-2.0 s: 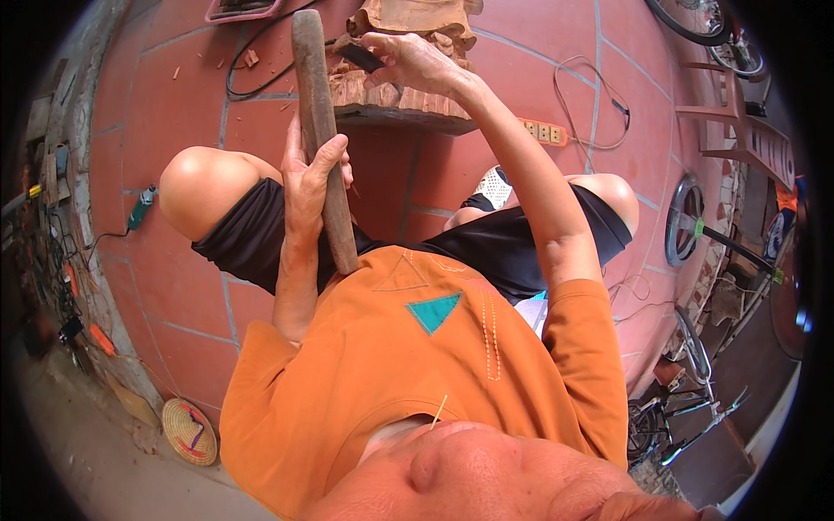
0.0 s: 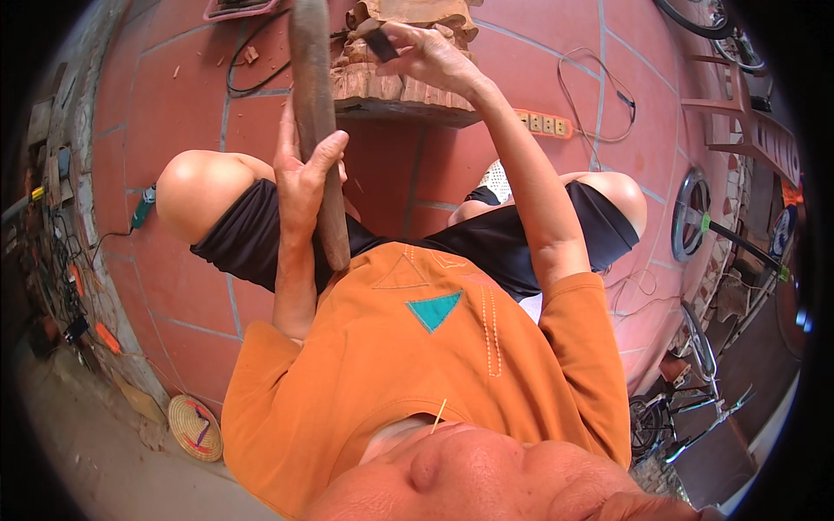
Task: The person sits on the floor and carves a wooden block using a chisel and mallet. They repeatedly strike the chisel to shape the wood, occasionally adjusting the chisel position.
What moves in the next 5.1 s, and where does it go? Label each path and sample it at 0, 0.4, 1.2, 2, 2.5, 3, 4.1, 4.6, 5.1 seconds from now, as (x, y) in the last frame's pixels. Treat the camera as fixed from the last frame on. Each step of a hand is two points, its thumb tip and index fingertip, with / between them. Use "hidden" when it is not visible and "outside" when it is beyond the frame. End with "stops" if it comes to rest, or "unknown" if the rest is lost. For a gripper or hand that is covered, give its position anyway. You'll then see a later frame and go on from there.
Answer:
long wooden mallet stick: (317, 128) (313, 121) (312, 118) (320, 121) (290, 124) (314, 118) (297, 127) (281, 128) (304, 121)
dark-handled chisel: (380, 44) (385, 41) (378, 51) (381, 52) (374, 55) (369, 55) (365, 55) (364, 55) (405, 33)
left hand: (342, 133)/(311, 93) (340, 125)/(305, 87) (342, 126)/(301, 86) (349, 131)/(306, 88) (313, 124)/(257, 91) (344, 116)/(284, 66) (318, 133)/(269, 91) (298, 121)/(251, 83) (321, 127)/(282, 95)
right hand: (379, 71)/(371, 33) (381, 67)/(374, 31) (374, 81)/(371, 34) (378, 78)/(373, 33) (373, 80)/(367, 38) (374, 78)/(363, 41) (367, 81)/(359, 45) (368, 80)/(357, 44) (396, 56)/(388, 36)

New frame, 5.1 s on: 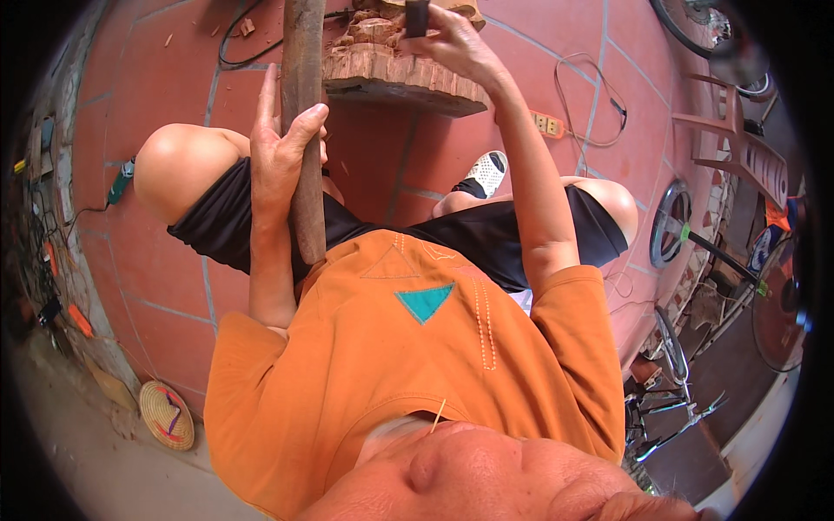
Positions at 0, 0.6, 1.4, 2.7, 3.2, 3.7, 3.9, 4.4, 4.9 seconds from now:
long wooden mallet stick: (302, 99) (307, 97) (324, 103) (321, 94) (321, 88) (301, 75) (288, 66) (309, 69) (312, 72)
dark-handled chisel: (416, 21) (407, 29) (385, 45) (416, 27) (395, 27) (394, 26) (393, 25) (405, 19) (401, 22)
left hand: (323, 106)/(281, 70) (330, 109)/(300, 68) (344, 116)/(305, 66) (348, 112)/(336, 108) (354, 98)/(339, 85) (336, 83)/(317, 73) (319, 79)/(300, 68) (338, 86)/(321, 77) (341, 89)/(324, 80)
right hand: (403, 43)/(397, 21) (401, 51)/(390, 23) (385, 68)/(378, 27) (405, 49)/(400, 24) (404, 46)/(390, 15) (403, 45)/(384, 18) (395, 44)/(378, 16) (407, 38)/(387, 12) (410, 42)/(389, 17)

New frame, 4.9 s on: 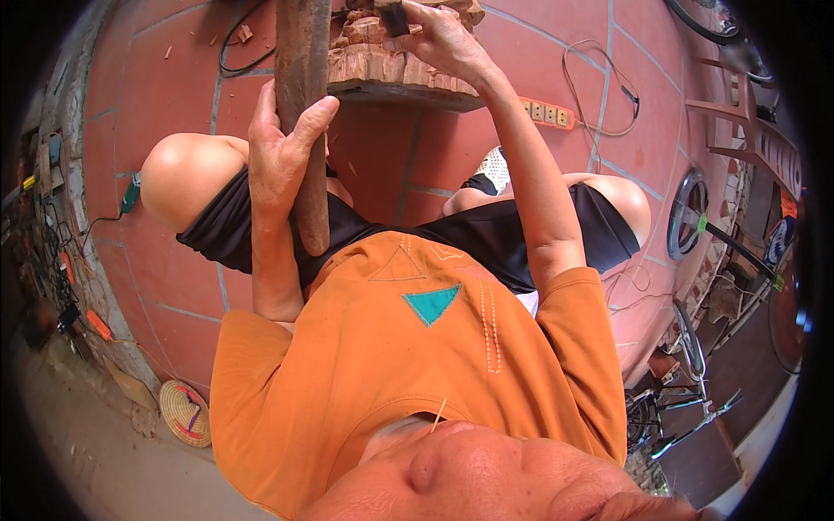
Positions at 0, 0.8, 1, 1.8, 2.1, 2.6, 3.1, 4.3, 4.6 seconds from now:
long wooden mallet stick: (301, 81) (330, 84) (292, 75) (318, 80) (307, 81) (326, 80) (276, 46) outside (405, 1)
dark-handled chisel: (394, 20) (386, 25) (378, 28) (403, 20) (420, 21) (392, 29) (435, 33) (467, 53) (467, 53)
left hand: (330, 97)/(316, 87) (355, 103)/(336, 88) (330, 87)/(313, 69) (343, 98)/(332, 88) (337, 95)/(325, 85) (361, 105)/(336, 77) (322, 47)/outside (397, 22)/outside (421, 35)/outside
right hand: (405, 40)/(381, 16) (388, 52)/(377, 20) (380, 50)/(373, 15) (395, 44)/(392, 22) (400, 43)/(399, 23) (391, 50)/(384, 24) (412, 49)/(415, 31) (450, 48)/(452, 43) (447, 48)/(455, 39)

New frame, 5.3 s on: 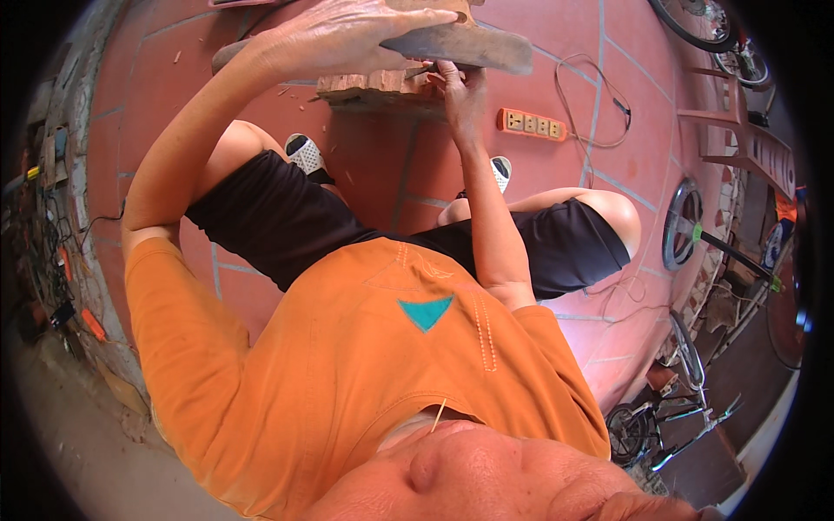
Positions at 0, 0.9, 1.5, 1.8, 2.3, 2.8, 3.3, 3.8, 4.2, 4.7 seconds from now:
long wooden mallet stick: (397, 43) outside outside outside outside outside (327, 19) outside (423, 26) (446, 33)
dark-handled chisel: (437, 68) (387, 55) (408, 55) (420, 55) (439, 56) (479, 76) (470, 78) (457, 72) stops
left hand: (407, 69)/(444, 13) (355, 2)/outside outside outside outside outside outside (404, 5)/outside (428, 50)/(436, 1) (429, 67)/(441, 10)
right hand: (441, 55)/(447, 48) (359, 75)/(378, 65) (349, 107)/(353, 89) (369, 78)/(388, 64) (416, 55)/(429, 57) (469, 65)/(469, 61) (454, 71)/(465, 64) (434, 70)/(448, 60) (426, 70)/(440, 61) (424, 69)/(437, 60)

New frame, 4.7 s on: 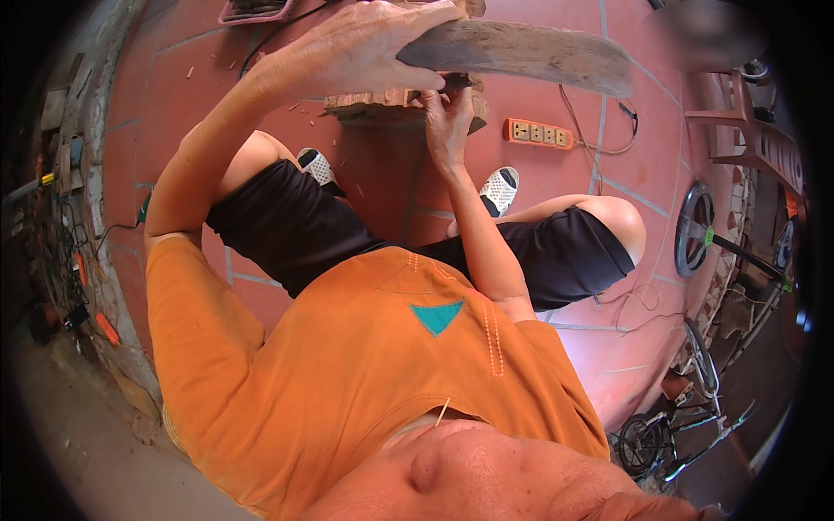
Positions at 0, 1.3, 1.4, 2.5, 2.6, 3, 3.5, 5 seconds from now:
long wooden mallet stick: (437, 47) hidden hidden (158, 83) (201, 50) (411, 27) (396, 72) (400, 71)
dark-handled chisel: (451, 83) (483, 86) (481, 85) (467, 94) (462, 94) (457, 95) (434, 105) (440, 102)
right hand: (423, 84)/(436, 74) (461, 79)/(470, 79) (462, 79)/(472, 78) (447, 87)/(455, 80) (444, 89)/(453, 83) (433, 91)/(441, 84) (426, 93)/(438, 87) (428, 95)/(435, 89)

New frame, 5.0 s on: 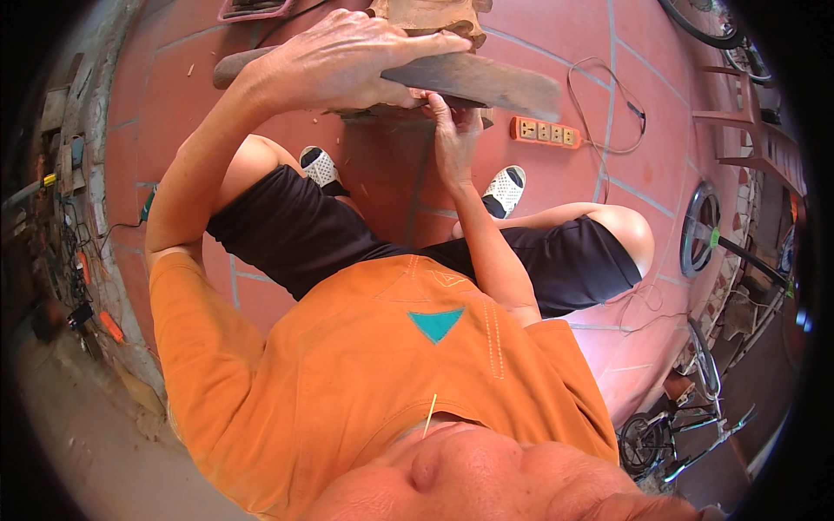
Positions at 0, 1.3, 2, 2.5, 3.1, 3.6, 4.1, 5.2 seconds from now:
long wooden mallet stick: (404, 72) (358, 23) (374, 28) (437, 51) (407, 54) (379, 21) (432, 38) (399, 11)
dark-handled chisel: (446, 102) (471, 84) (466, 81) (455, 81) (435, 87) (472, 82) (460, 76) (472, 72)
left hand: (415, 99)/(468, 39) (339, 43)/outside (377, 51)/outside (434, 85)/(481, 13) (407, 65)/(455, 22) (385, 47)/outside (421, 72)/(457, 4) (409, 44)/outside
right hand: (433, 94)/(441, 87) (441, 84)/(448, 77) (443, 78)/(451, 73) (438, 73)/(445, 68) (438, 77)/(441, 73) (448, 75)/(457, 70) (438, 71)/(447, 67) (445, 69)/(451, 66)

